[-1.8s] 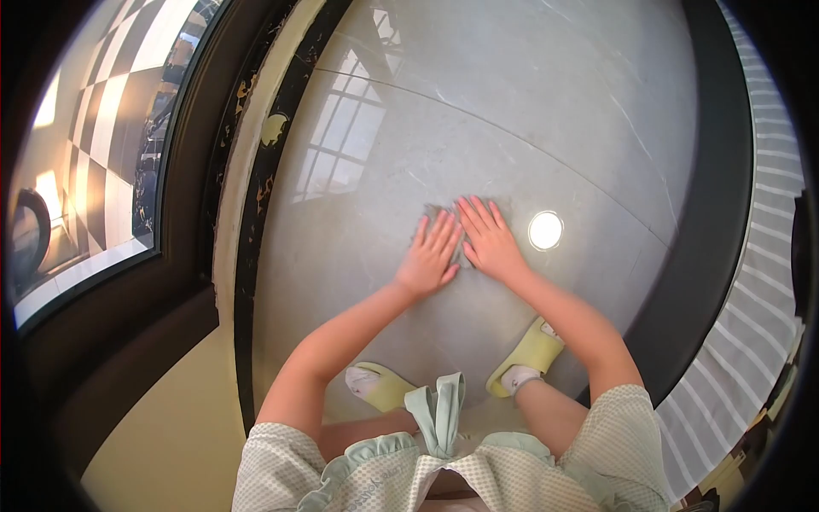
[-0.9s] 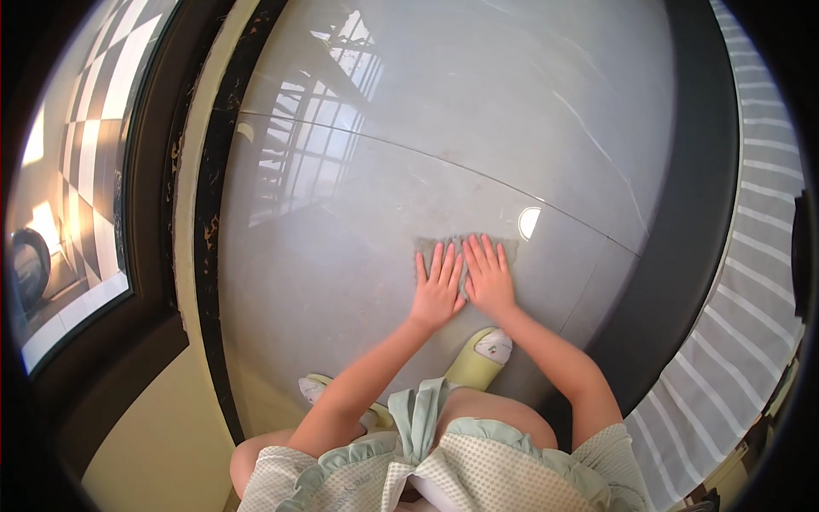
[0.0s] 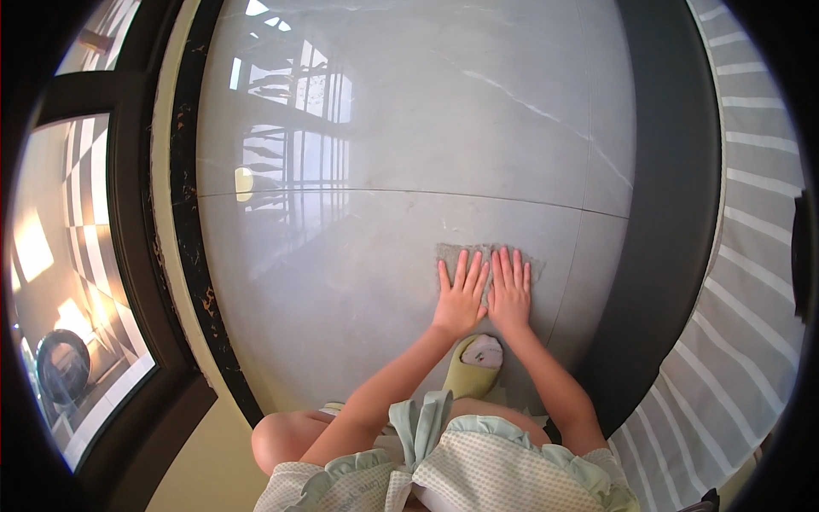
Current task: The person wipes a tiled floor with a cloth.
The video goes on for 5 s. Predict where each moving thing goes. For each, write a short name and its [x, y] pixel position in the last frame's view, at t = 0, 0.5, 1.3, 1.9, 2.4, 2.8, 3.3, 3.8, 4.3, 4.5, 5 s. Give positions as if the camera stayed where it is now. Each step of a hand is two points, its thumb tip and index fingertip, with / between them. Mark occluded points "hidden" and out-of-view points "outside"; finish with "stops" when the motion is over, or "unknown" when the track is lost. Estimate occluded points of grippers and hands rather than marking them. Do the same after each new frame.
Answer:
gray cleaning cloth: [489, 271] [480, 190] [546, 220] [377, 224] [349, 320] [329, 300] [259, 293] [271, 326] [298, 344] [306, 347] [310, 345]
left hand: [484, 301]/[483, 259] [475, 218]/[471, 172] [532, 242]/[542, 199] [385, 250]/[361, 215] [364, 335]/[333, 318] [349, 317]/[315, 299] [269, 307]/[245, 286] [284, 340]/[260, 323] [315, 356]/[289, 340] [323, 359]/[296, 344] [323, 358]/[296, 342]
right hand: [491, 281]/[495, 249] [483, 196]/[491, 161] [543, 223]/[558, 194] [383, 227]/[365, 197] [360, 325]/[332, 309] [347, 303]/[314, 293] [272, 300]/[250, 282] [281, 328]/[256, 317] [306, 352]/[281, 339] [316, 355]/[290, 343] unknown

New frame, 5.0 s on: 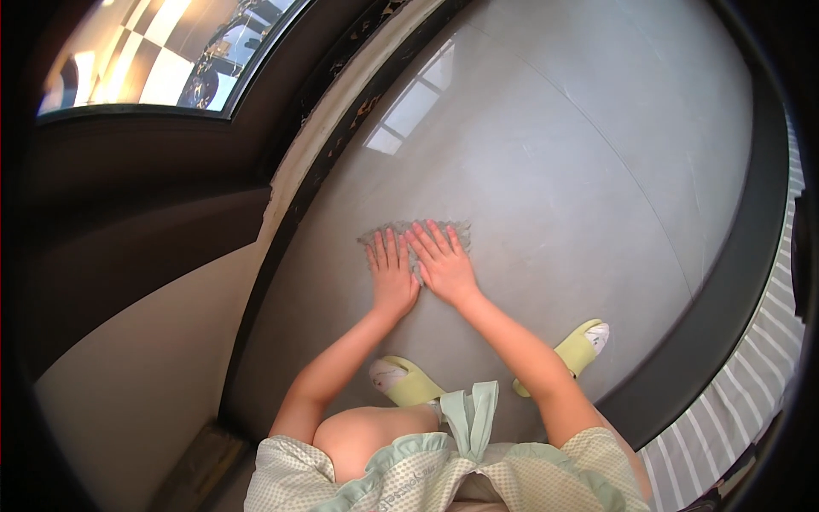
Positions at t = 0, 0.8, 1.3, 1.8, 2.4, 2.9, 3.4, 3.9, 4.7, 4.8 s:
gray cleaning cloth: [413, 250] [411, 249] [411, 249] [411, 249] [414, 254] [425, 226] [466, 248] [467, 241] [494, 265] [495, 258]

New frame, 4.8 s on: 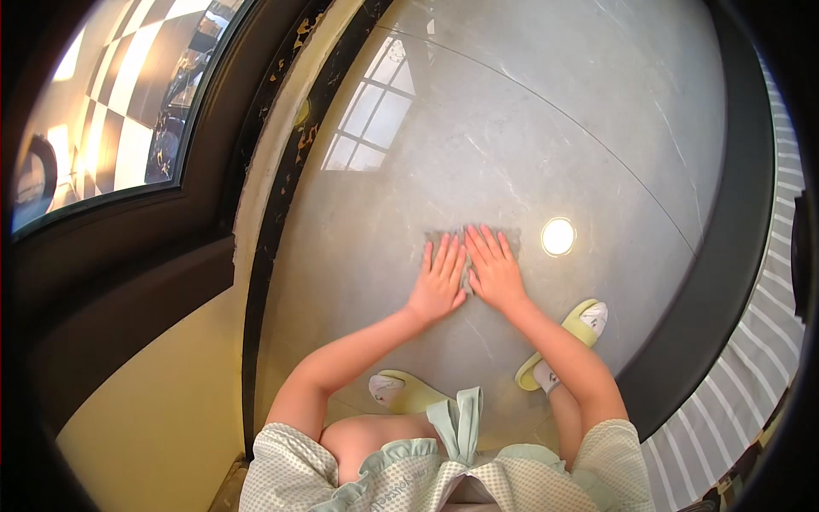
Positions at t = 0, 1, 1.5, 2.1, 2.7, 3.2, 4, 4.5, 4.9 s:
gray cleaning cloth: [468, 257] [477, 244] [480, 206] [493, 244] [482, 273] [431, 192] [423, 278] [418, 203] [495, 245]
left hand: [464, 289]/[461, 247] [470, 276]/[470, 232] [474, 234]/[472, 189] [481, 267]/[486, 223] [471, 297]/[477, 258] [426, 215]/[421, 176] [421, 298]/[415, 260] [417, 225]/[406, 182] [490, 275]/[488, 233]
right hand: [470, 271]/[466, 237] [478, 258]/[477, 222] [484, 220]/[486, 184] [492, 260]/[496, 224] [483, 283]/[487, 250] [438, 206]/[444, 170] [430, 293]/[426, 261] [430, 211]/[426, 175] [499, 260]/[502, 226]

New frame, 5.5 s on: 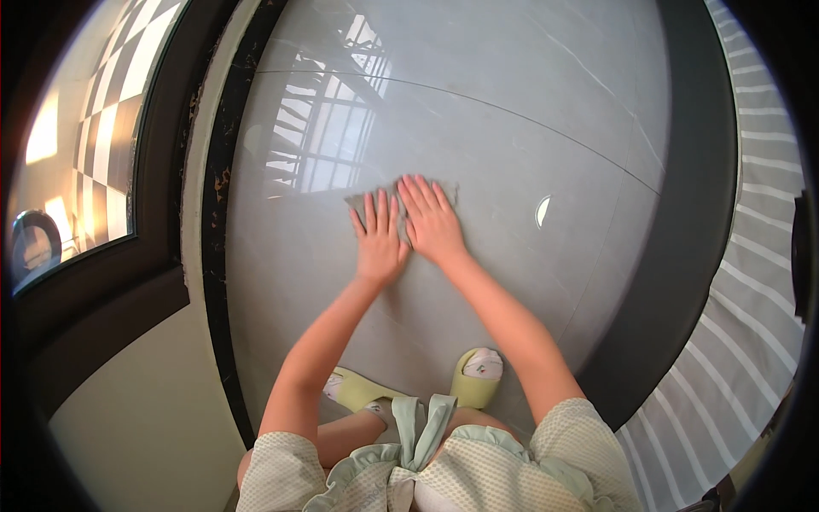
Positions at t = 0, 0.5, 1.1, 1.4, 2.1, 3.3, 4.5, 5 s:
gray cleaning cloth: [402, 214] [477, 265] [467, 258] [464, 251] [465, 258] [430, 246] [468, 144] [528, 272]
left hand: [407, 240]/[393, 200] [474, 287]/[466, 250] [463, 285]/[455, 246] [463, 277]/[454, 238] [464, 284]/[456, 246] [432, 268]/[418, 231] [469, 175]/[452, 138] [516, 295]/[521, 258]
right hand: [410, 221]/[404, 186] [478, 270]/[485, 236] [467, 265]/[469, 231] [469, 263]/[470, 230] [468, 270]/[472, 236] [437, 252]/[433, 218] [470, 149]/[471, 114] [530, 271]/[545, 242]

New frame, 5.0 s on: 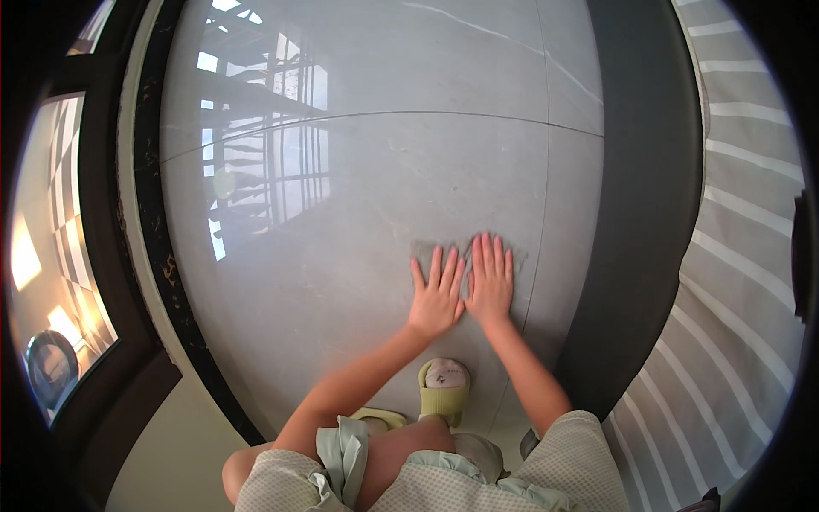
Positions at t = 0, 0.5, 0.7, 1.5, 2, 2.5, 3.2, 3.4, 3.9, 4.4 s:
gray cleaning cloth: [467, 270] [497, 156] [535, 177] [476, 209] [375, 320] [324, 238] [325, 310] [284, 257] [300, 357] [246, 260]
left hand: [463, 296]/[457, 257] [493, 185]/[493, 142] [530, 204]/[540, 165] [465, 245]/[476, 201] [381, 337]/[359, 309] [325, 263]/[304, 227] [337, 326]/[308, 303] [293, 277]/[263, 252] [314, 364]/[287, 344] [253, 273]/[229, 248]
right hand: [469, 268]/[477, 233] [502, 157]/[509, 121] [540, 180]/[555, 151] [478, 220]/[491, 186] [385, 325]/[367, 301] [333, 247]/[317, 215] [339, 312]/[312, 295] [299, 262]/[271, 242] [312, 361]/[287, 347] [259, 271]/[237, 248]

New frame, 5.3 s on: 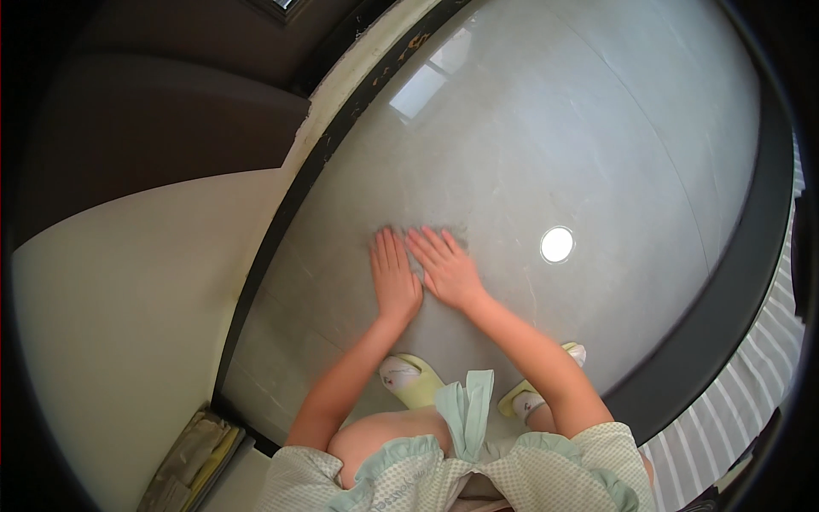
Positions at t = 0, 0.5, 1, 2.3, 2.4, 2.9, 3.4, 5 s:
gray cleaning cloth: [415, 253] [428, 184] [488, 302] [523, 170] [521, 151] [535, 303] [588, 210] [579, 267]
left hand: [412, 271]/[392, 235] [428, 215]/[415, 174] [479, 332]/[480, 297] [517, 203]/[518, 162] [511, 178]/[516, 137] [521, 329]/[521, 294] [571, 237]/[581, 198] [565, 288]/[575, 252]
right hand: [424, 270]/[409, 237] [441, 201]/[434, 165] [490, 310]/[486, 280] [530, 178]/[533, 144] [529, 158]/[532, 123] [538, 308]/[541, 279] [589, 219]/[604, 189] [577, 267]/[591, 240]

